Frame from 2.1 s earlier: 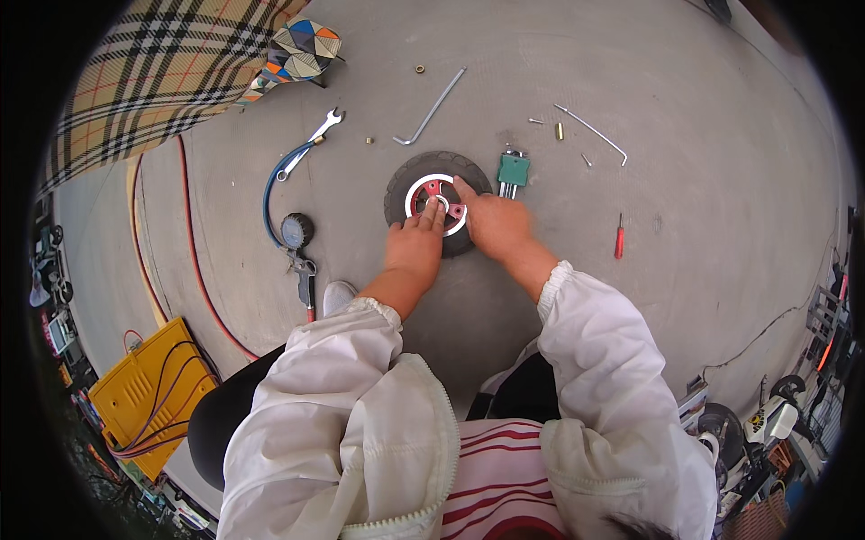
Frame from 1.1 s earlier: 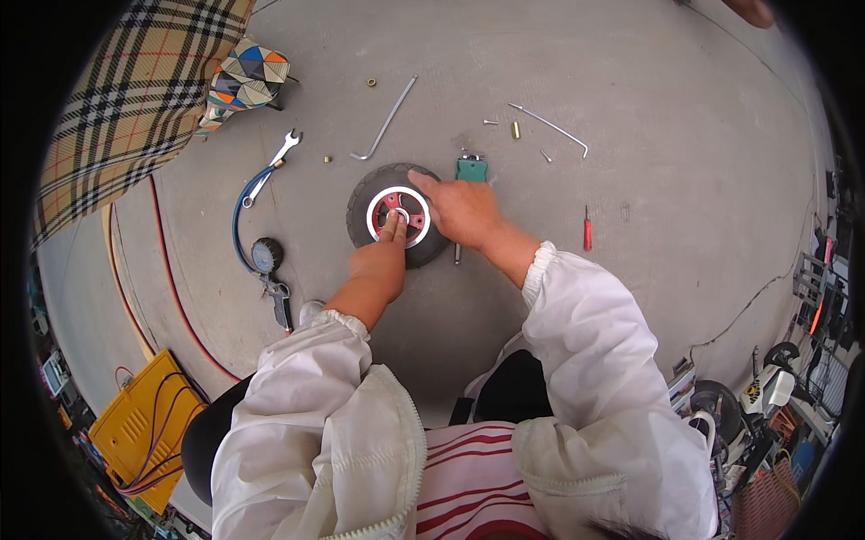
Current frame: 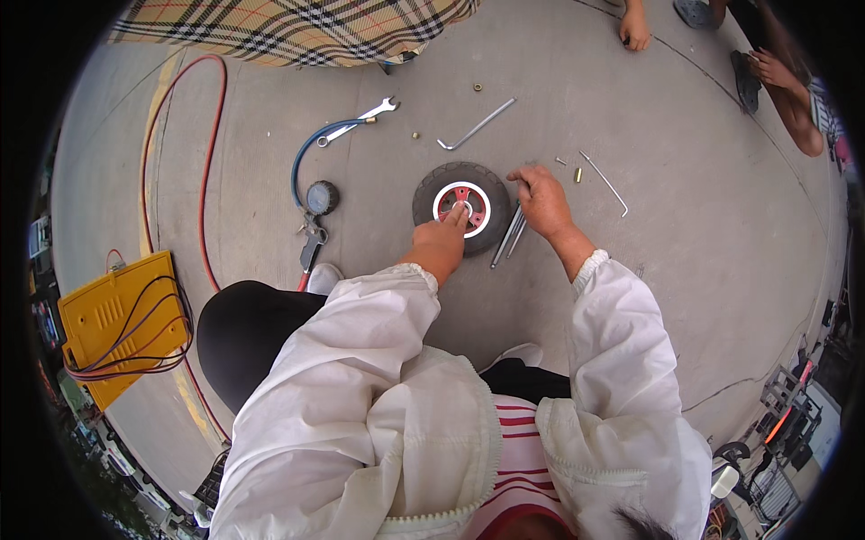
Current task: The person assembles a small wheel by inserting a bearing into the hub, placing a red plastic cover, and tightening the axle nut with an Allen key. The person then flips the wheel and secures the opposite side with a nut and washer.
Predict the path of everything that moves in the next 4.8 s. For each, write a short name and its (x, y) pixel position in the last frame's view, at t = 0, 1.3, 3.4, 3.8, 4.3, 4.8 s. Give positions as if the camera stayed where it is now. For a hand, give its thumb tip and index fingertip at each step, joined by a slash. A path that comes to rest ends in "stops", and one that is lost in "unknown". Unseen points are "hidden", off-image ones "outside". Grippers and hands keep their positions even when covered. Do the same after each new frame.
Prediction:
small silver bolt: hidden hidden hidden hidden (533, 193) (487, 191)
left hand: (441, 248)/(462, 211) (449, 195)/(458, 161) (450, 191)/(457, 159) (463, 203)/(447, 155) (465, 212)/(446, 160) (459, 212)/(439, 159)
right hand: (518, 184)/(518, 176) (452, 217)/(477, 207) (450, 217)/(471, 212) (453, 216)/(473, 208) (526, 198)/(531, 193) (490, 195)/(487, 186)

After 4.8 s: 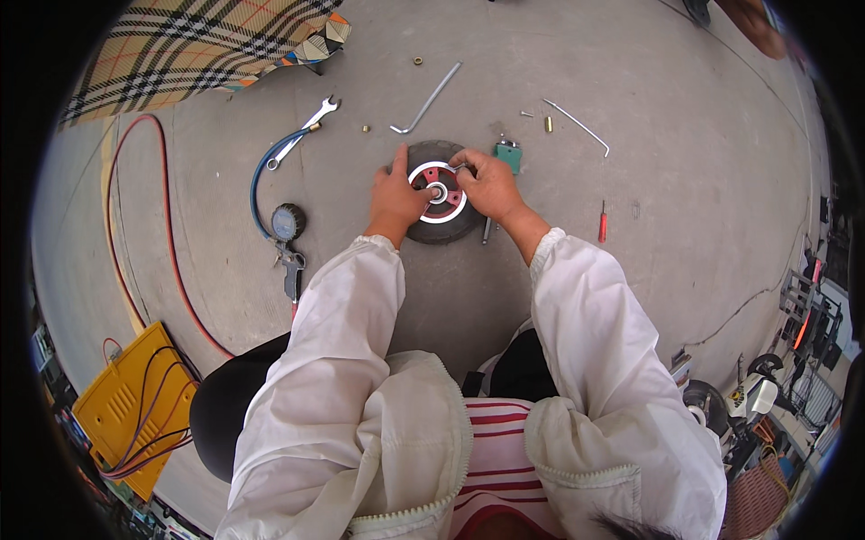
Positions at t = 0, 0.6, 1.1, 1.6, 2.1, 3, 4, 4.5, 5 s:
small silver bolt: (458, 166) (433, 174) hidden hidden hidden hidden hidden hidden hidden
right hand: (463, 169)/(457, 161) (440, 172)/(443, 166) (434, 174)/(442, 170) (433, 174)/(446, 168) (432, 176)/(445, 172) (437, 181)/(442, 175) (438, 182)/(440, 172) (431, 176)/(441, 170) (433, 175)/(444, 170)

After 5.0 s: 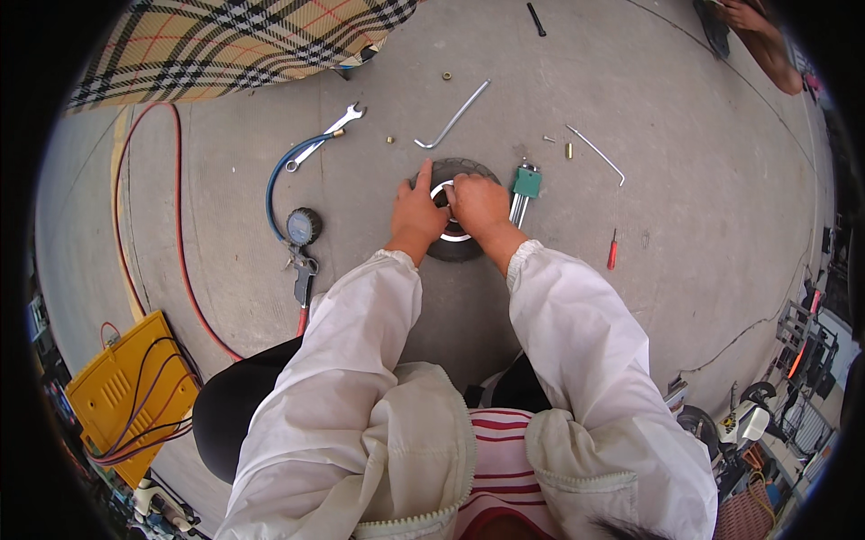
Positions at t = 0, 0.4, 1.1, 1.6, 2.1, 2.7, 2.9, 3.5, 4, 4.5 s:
thin long silver Allen key: (600, 154) (600, 154) (600, 154) (595, 150) (601, 155) (601, 175) (597, 198) stops
brass spacer sleeve: (569, 151) (569, 151) (569, 151) (569, 151) (569, 151) (561, 165) (556, 179) stops
small silver bolt: (549, 139) (549, 139) (549, 139) (549, 139) (549, 139) (549, 139) (549, 139) (515, 175) (485, 215) (480, 219)
left hand: (448, 212)/(422, 161) (443, 213)/(422, 160) (447, 214)/(417, 160) (442, 215)/(415, 161) (449, 218)/(418, 164) (451, 216)/(421, 161) (450, 215)/(419, 161) (453, 216)/(423, 163) (456, 208)/(468, 167) (463, 222)/(465, 212)
right hand: (451, 192)/(462, 188) (451, 196)/(458, 187) (596, 180)/(602, 184) (594, 168)/(598, 155) (572, 133)/(574, 128) (583, 171)/(588, 161) (585, 174)/(588, 165) (517, 180)/(513, 172) (494, 217)/(492, 208) (485, 223)/(487, 214)

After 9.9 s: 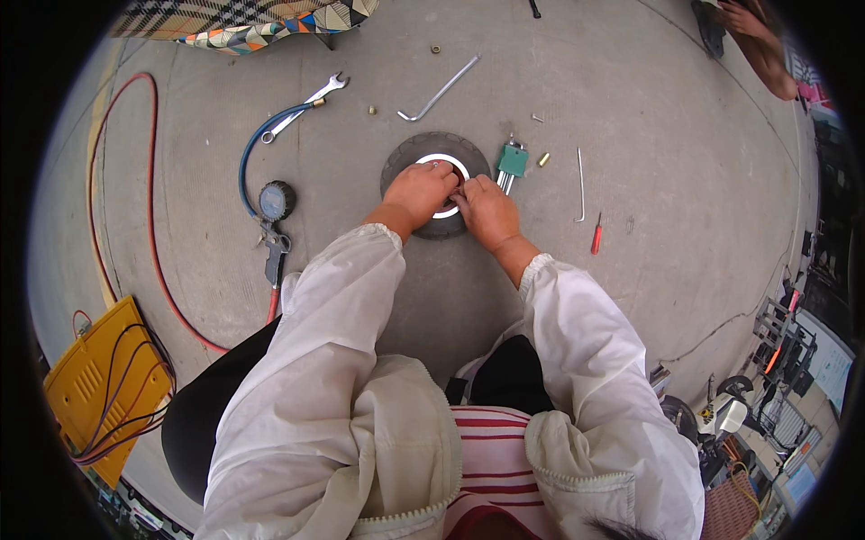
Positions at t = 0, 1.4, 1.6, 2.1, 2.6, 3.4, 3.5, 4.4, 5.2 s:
small wheel with black tire and red hub: (435, 185) (443, 184) (437, 184) (437, 183) (437, 184) (428, 184) (419, 185) (409, 190) (414, 190)
left hand: (447, 198)/(452, 185) (451, 191)/(455, 182) (448, 195)/(453, 181) (447, 194)/(452, 182) (446, 198)/(446, 186) (434, 187)/(432, 187) (425, 185)/(423, 182) (413, 187)/(387, 197) (412, 187)/(407, 199)
right hand: (457, 196)/(466, 192) (459, 198)/(467, 192) (454, 196)/(466, 190) (458, 192)/(469, 188) (456, 193)/(465, 186) (497, 171)/(497, 162) (498, 171)/(499, 163) (447, 210)/(466, 177) (534, 131)/(533, 128)

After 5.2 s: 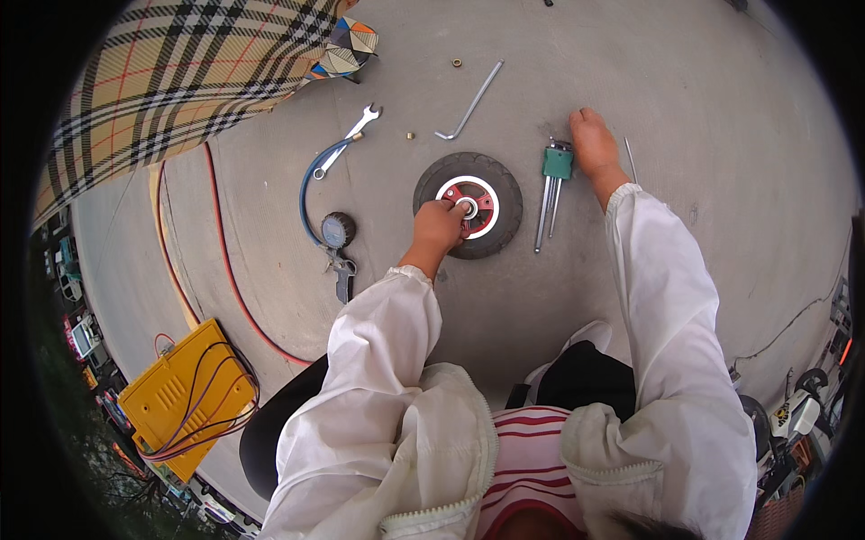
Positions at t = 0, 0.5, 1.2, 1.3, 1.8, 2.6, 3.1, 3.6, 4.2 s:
small silver bolt: (581, 115) (559, 151) (484, 203) stops
left hand: (464, 203)/(463, 214) (474, 204)/(471, 219) stops
right hand: (577, 127)/(576, 124) (560, 159)/(566, 149) (495, 204)/(493, 198) (496, 205)/(494, 198) (499, 209)/(496, 206) (498, 207)/(497, 201) (494, 207)/(496, 198) stops

